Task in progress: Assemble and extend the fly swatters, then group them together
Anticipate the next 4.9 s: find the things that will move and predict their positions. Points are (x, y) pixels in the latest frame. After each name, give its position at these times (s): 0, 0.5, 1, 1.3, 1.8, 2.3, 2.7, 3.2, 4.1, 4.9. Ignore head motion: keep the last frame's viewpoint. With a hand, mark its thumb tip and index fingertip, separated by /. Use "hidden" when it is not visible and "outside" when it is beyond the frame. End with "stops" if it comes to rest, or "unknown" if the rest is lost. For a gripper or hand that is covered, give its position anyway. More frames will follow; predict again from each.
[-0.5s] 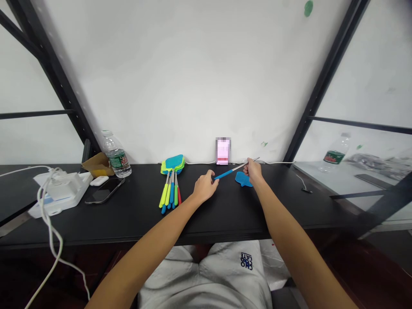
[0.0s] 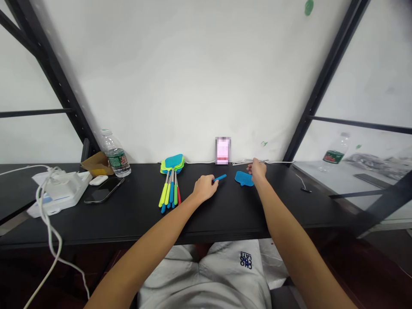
blue swatter handle: (218, 179) (219, 182) (225, 185) (226, 186) (228, 187) (229, 188) (228, 187) (226, 188) (222, 189) (222, 189)
thin metal telescopic rod: (247, 163) (249, 167) (234, 179) (230, 182) (228, 183) (229, 183) (223, 184) stops
left hand: (217, 181)/(214, 185) (221, 184)/(216, 188) (226, 191)/(220, 193) (226, 194)/(222, 193) (228, 196)/(228, 194) (228, 196)/(229, 193) (228, 195)/(228, 192) (228, 194)/(226, 193) (216, 186)/(214, 185) (177, 171)/(173, 167)
right hand: (253, 159)/(251, 162) (248, 160)/(248, 164) (228, 174)/(234, 176) (226, 177)/(231, 179) (227, 177)/(230, 178) (229, 177)/(231, 178) (229, 172)/(232, 176) stops

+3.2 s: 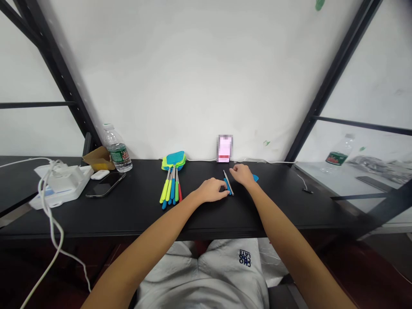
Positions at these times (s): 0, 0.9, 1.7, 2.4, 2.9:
left hand: (229, 192)/(227, 191) (217, 184)/(215, 183) (179, 168)/(174, 164) stops
right hand: (231, 169)/(234, 174) (231, 170)/(234, 175) (232, 170)/(233, 175) (232, 170)/(234, 175) (239, 170)/(242, 170)

